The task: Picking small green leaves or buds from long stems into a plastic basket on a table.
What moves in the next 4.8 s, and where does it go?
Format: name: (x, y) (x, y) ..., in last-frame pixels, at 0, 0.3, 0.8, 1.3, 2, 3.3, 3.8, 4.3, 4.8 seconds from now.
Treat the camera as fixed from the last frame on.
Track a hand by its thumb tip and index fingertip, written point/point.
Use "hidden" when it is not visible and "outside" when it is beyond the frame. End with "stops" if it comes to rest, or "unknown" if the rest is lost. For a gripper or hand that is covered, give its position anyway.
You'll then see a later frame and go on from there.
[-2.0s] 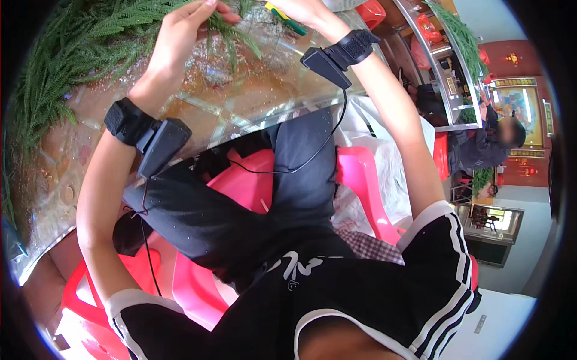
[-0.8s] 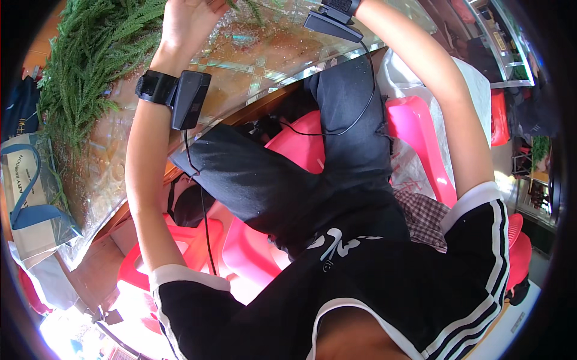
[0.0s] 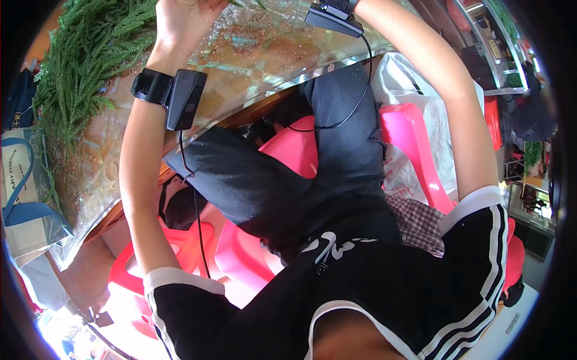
small green fir sprig: (248, 4) outside outside hidden outside stops

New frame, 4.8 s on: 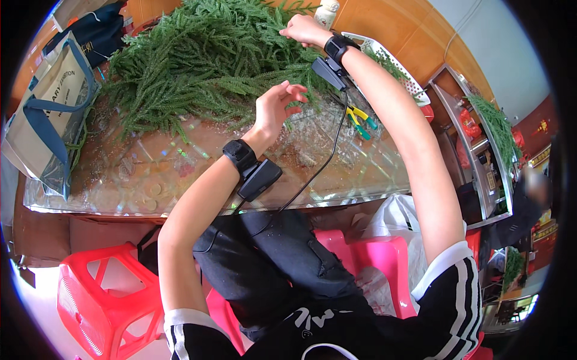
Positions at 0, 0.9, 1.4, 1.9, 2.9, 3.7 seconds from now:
branched green fir stem: hidden (217, 50) (231, 52) (267, 85) (292, 101) (310, 136)
left hand: (283, 81)/(292, 95) (279, 70)/(288, 81) (273, 73)/(283, 84) (275, 70)/(288, 78) (304, 110)/(301, 121) (317, 163)/(316, 166)
right hand: (282, 31)/(290, 37) (221, 38)/(236, 39) (244, 40)/(253, 40) (308, 88)/(306, 93) (332, 95)/(324, 100) (332, 94)/(326, 67)

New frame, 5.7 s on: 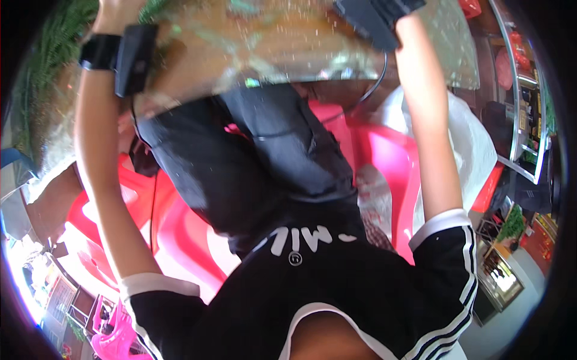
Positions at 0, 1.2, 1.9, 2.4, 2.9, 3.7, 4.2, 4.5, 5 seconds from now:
branched green fir stem: (153, 11) hidden hidden hidden outside hidden hidden hidden hidden

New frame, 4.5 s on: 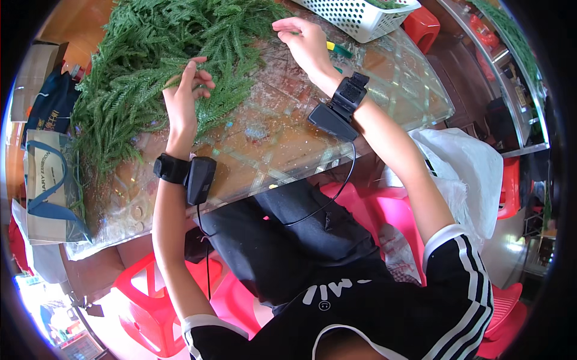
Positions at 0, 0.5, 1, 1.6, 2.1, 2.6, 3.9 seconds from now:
branched green fir stem: (149, 81) (155, 73) (168, 65) (181, 70) (148, 85) (140, 86) (144, 74)
left hand: (190, 63)/(204, 61) (204, 70)/(212, 66) (226, 82)/(232, 80) (240, 90)/(245, 91) (221, 73)/(225, 70) (207, 71)/(212, 69) (209, 81)/(215, 82)

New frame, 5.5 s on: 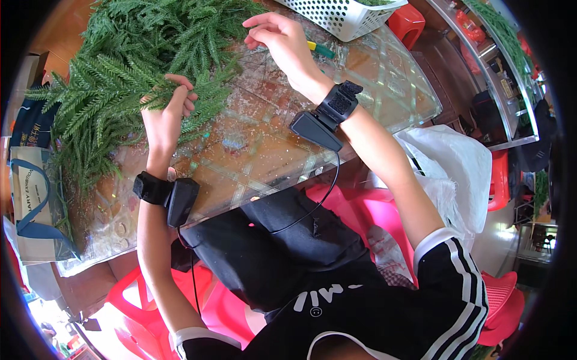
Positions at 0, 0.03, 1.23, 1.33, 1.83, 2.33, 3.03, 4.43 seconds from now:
branched green fir stem: (113, 90) (111, 90) (102, 110) (100, 114) (121, 104) (139, 115) (142, 116) (193, 96)
left hand: (182, 85)/(189, 85) (181, 85)/(188, 84) (165, 76)/(175, 71) (161, 78)/(170, 72) (179, 72)/(185, 63) (200, 86)/(204, 71) (197, 85)/(202, 69) (220, 95)/(218, 112)
right hand: (255, 32)/(244, 26) (254, 31)/(244, 26) (242, 50)/(237, 44) (239, 51)/(235, 46) (235, 60)/(233, 55) (227, 65)/(225, 70) (219, 69)/(228, 80) (258, 5)/(239, 13)

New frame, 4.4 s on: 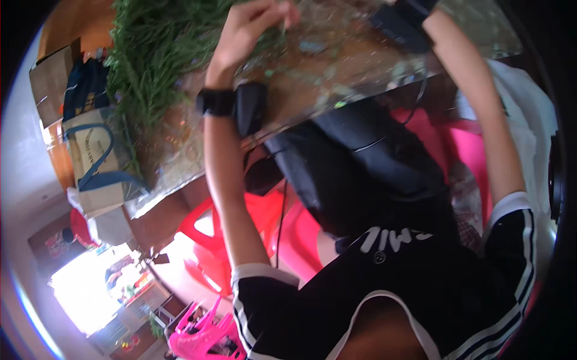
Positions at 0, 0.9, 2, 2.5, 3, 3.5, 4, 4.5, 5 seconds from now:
branched green fir stem: (252, 13) outside outside outside outside (267, 9) (269, 19) (276, 19) (280, 23)
left hand: (282, 7)/(284, 26) (190, 23)/(208, 33) (174, 22)/(180, 8) (169, 23)/(177, 11) (171, 22)/(181, 15) (174, 11)/(204, 8) (192, 1)/(227, 20) outside/(238, 26) outside/(246, 31)

